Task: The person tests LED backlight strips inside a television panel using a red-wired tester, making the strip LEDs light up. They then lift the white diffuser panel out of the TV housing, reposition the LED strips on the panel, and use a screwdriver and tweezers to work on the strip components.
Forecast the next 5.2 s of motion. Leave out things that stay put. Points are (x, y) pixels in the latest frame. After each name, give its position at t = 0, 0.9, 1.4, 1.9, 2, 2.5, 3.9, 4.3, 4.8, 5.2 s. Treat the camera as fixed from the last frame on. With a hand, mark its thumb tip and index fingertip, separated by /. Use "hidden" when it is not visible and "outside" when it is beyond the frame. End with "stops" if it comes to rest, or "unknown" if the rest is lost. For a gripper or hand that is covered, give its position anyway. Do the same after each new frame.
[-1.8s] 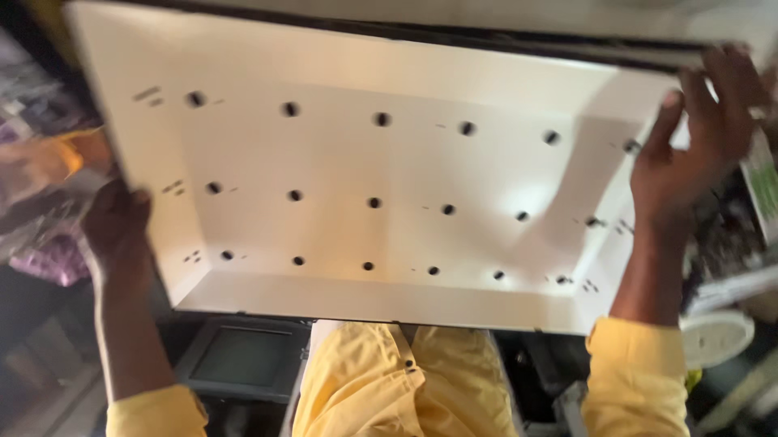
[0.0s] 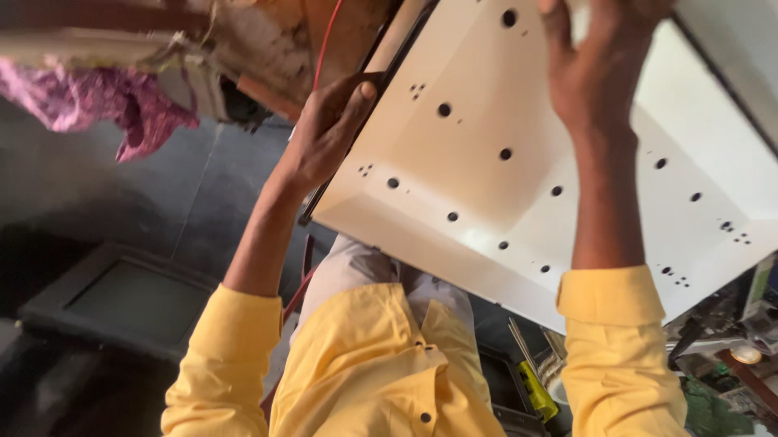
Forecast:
black TV housing: (395, 67) (679, 333) stops
white LED backlight strip: hidden (427, 260) (370, 233) (411, 266) (411, 289) (467, 339) (588, 256) (599, 247) (580, 211) (571, 208)
white LED backlight strip: hidden (452, 265) (427, 249) (408, 272) (407, 293) (447, 320) (529, 219) (528, 223) (527, 224) (520, 214)
white LED backlight strip: hidden hidden hidden (389, 233) (397, 267) (417, 294) (511, 216) (519, 219) stops
right hand: (554, 25)/outside (487, 334)/(485, 327) (445, 255)/(451, 233) (443, 285)/(441, 265) (441, 308)/(439, 286) (497, 362)/(501, 342) (558, 264)/(569, 254) (574, 256)/(589, 242) (592, 272)/(614, 259) (616, 273)/(635, 265)

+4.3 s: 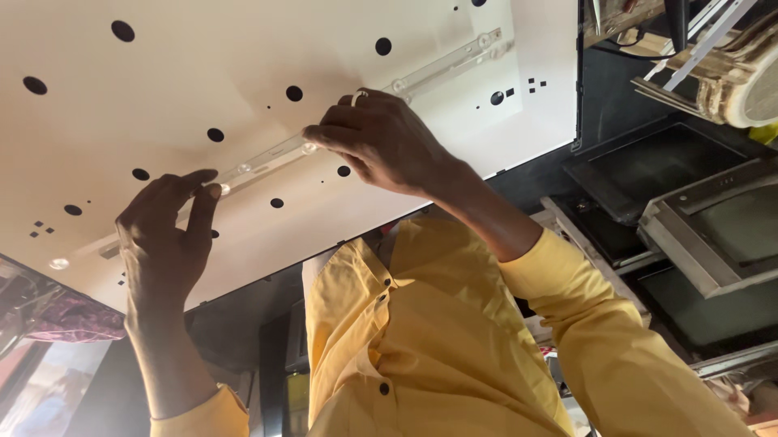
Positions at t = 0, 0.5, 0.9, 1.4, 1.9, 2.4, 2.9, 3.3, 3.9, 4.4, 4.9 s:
white LED backlight strip: (286, 152) (288, 104) (290, 104) (292, 100) (291, 97) (292, 94) (296, 92) (292, 86) (243, 103) (243, 88) (239, 86)
left hand: (217, 187)/(210, 178) (209, 153)/(201, 147) (218, 156)/(207, 141) (218, 161)/(208, 141) (213, 156)/(206, 138) (213, 154)/(208, 138) (216, 148)/(210, 137) (222, 137)/(214, 127) (170, 173)/(143, 152) (208, 166)/(128, 156) (206, 171)/(122, 160)
right hand: (334, 145)/(308, 133) (394, 119)/(372, 99) (434, 80)/(431, 54) (416, 79)/(416, 47) (417, 78)/(416, 44) (420, 74)/(417, 41) (423, 72)/(417, 35) (437, 64)/(427, 29) (452, 48)/(445, 15) (449, 33)/(445, 1) (440, 37)/(437, 1)

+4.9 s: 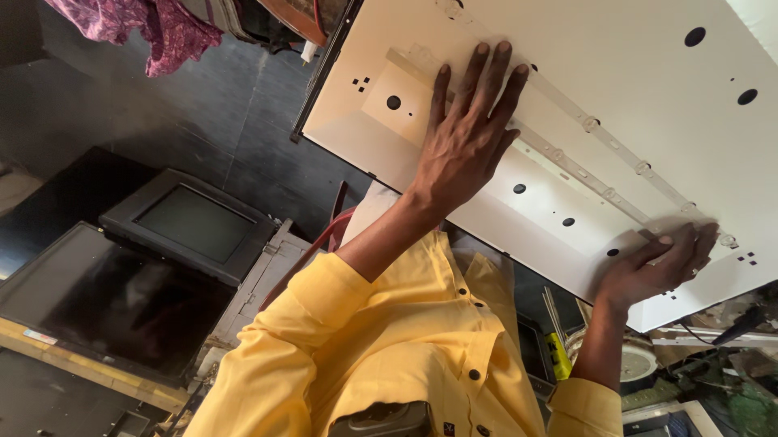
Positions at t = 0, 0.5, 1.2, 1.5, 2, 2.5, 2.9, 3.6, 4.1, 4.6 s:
white LED backlight strip: (590, 124) (583, 126) (586, 138) (599, 143) stops
white LED backlight strip: (559, 158) (559, 158) (559, 158) (540, 166) (543, 178) (667, 86) (672, 60) (653, 48) (650, 48) (648, 41)
left hand: (511, 131)/(521, 66) (506, 130)/(517, 67) (491, 130)/(500, 73) (473, 145)/(494, 117) (460, 133)/(492, 126) (607, 10)/(622, 8) outside outside outside outside
right hand: (672, 241)/(687, 225) (662, 243)/(680, 227) (653, 244)/(670, 227) (632, 246)/(646, 236) (629, 249)/(634, 238) (764, 210)/(774, 205) (769, 183)/outside (738, 159)/outside (735, 157)/outside (728, 152)/outside

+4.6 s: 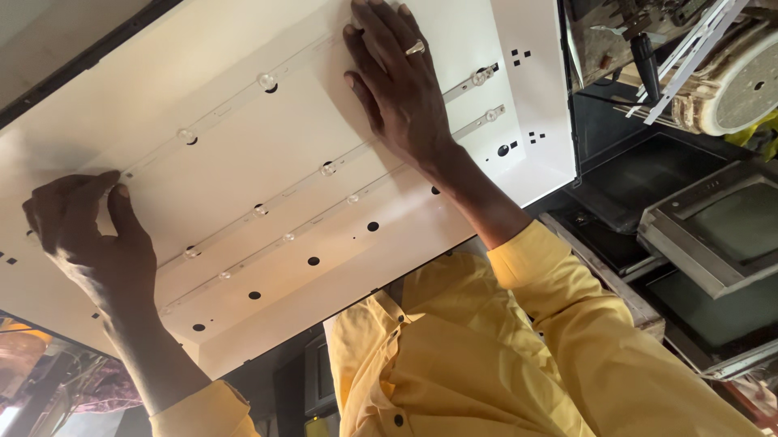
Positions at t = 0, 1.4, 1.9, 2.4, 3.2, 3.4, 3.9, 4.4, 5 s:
white LED backlight strip: (227, 108) (222, 111) (221, 112) (222, 113) (222, 113) (223, 114) (214, 120) (212, 119) (268, 91)
left hand: (116, 214)/(120, 196) (109, 214)/(117, 197) (109, 213)/(118, 199) (109, 215)/(118, 199) (107, 218)/(115, 201) (105, 219)/(114, 201) (101, 222)/(108, 205) (107, 220)/(110, 205) (339, 136)/(325, 101)
right hand: (350, 75)/(349, 30) (377, 52)/(348, 26) (367, 55)/(347, 38) (366, 56)/(343, 36) (368, 60)/(342, 35) (411, 49)/(390, 21) outside outside/(586, 5) (583, 85)/(581, 69)

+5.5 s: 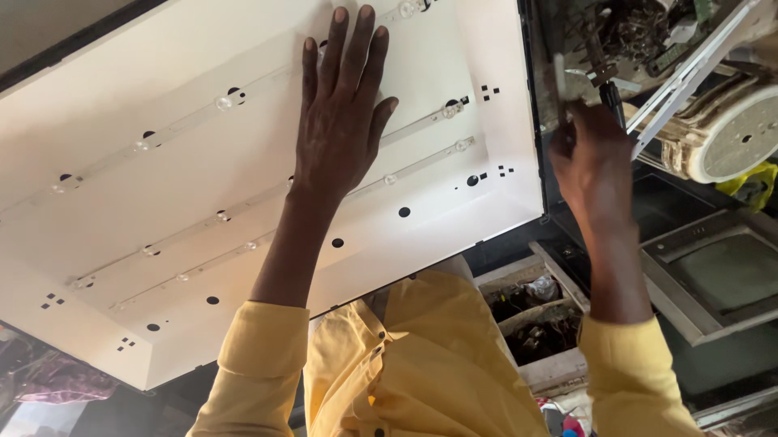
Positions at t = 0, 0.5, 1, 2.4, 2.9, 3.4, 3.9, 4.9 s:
white LED backlight strip: (225, 102) (227, 99) (227, 98) (227, 99) (226, 100) (227, 100) (225, 100) (263, 79)
metal tweezers: (560, 85) (504, 50) (477, 35) (461, 49) (498, 41) (495, 40) (596, 54) (610, 50)
left hand: (393, 97)/(382, 27) (398, 99)/(381, 27) (398, 95)/(381, 27) (399, 96)/(381, 29) (398, 96)/(379, 28) (397, 96)/(379, 30) (394, 96)/(377, 30) (472, 65)/(469, 4)
right hand: (562, 137)/(561, 108) (477, 37)/(489, 26) (457, 28)/(462, 19) (450, 18)/(447, 23) (466, 7)/(471, 14) (461, 23)/(475, 16) (579, 41)/(577, 30) (593, 32)/(576, 44)

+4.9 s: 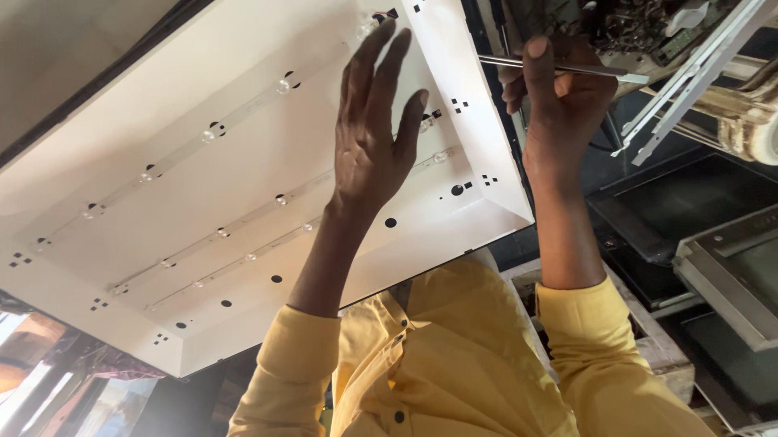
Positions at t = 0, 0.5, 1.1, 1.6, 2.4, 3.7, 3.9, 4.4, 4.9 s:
white perforated reflector sheet: (249, 206) (249, 206) (244, 198) (258, 187) (252, 191) (267, 169) (275, 173) (289, 164) (266, 178)
white LED backlight strip: (209, 135) (215, 125) (229, 106) (260, 77) (261, 83) (309, 65) (298, 69) (251, 88) (219, 108)
metal tweezers: (557, 67) (505, 87) (486, 85) (443, 118) (592, 73) (523, 150) (565, 115) (595, 64) (551, 57)
left hand: (418, 92)/(397, 40) (385, 61)/(363, 13) (392, 29)/(374, 34) (417, 21)/(397, 27) (398, 40)/(374, 68) (410, 27)/(403, 26) (415, 27)/(396, 56) (435, 46)/outside (388, 31)/outside
right hand: (532, 53)/(526, 61) (469, 66)/(486, 56) (462, 84)/(476, 62) (435, 119)/(437, 88) (564, 68)/(575, 54) (510, 156)/(514, 124) (547, 117)/(551, 89) (584, 76)/(581, 41) (532, 66)/(538, 37)

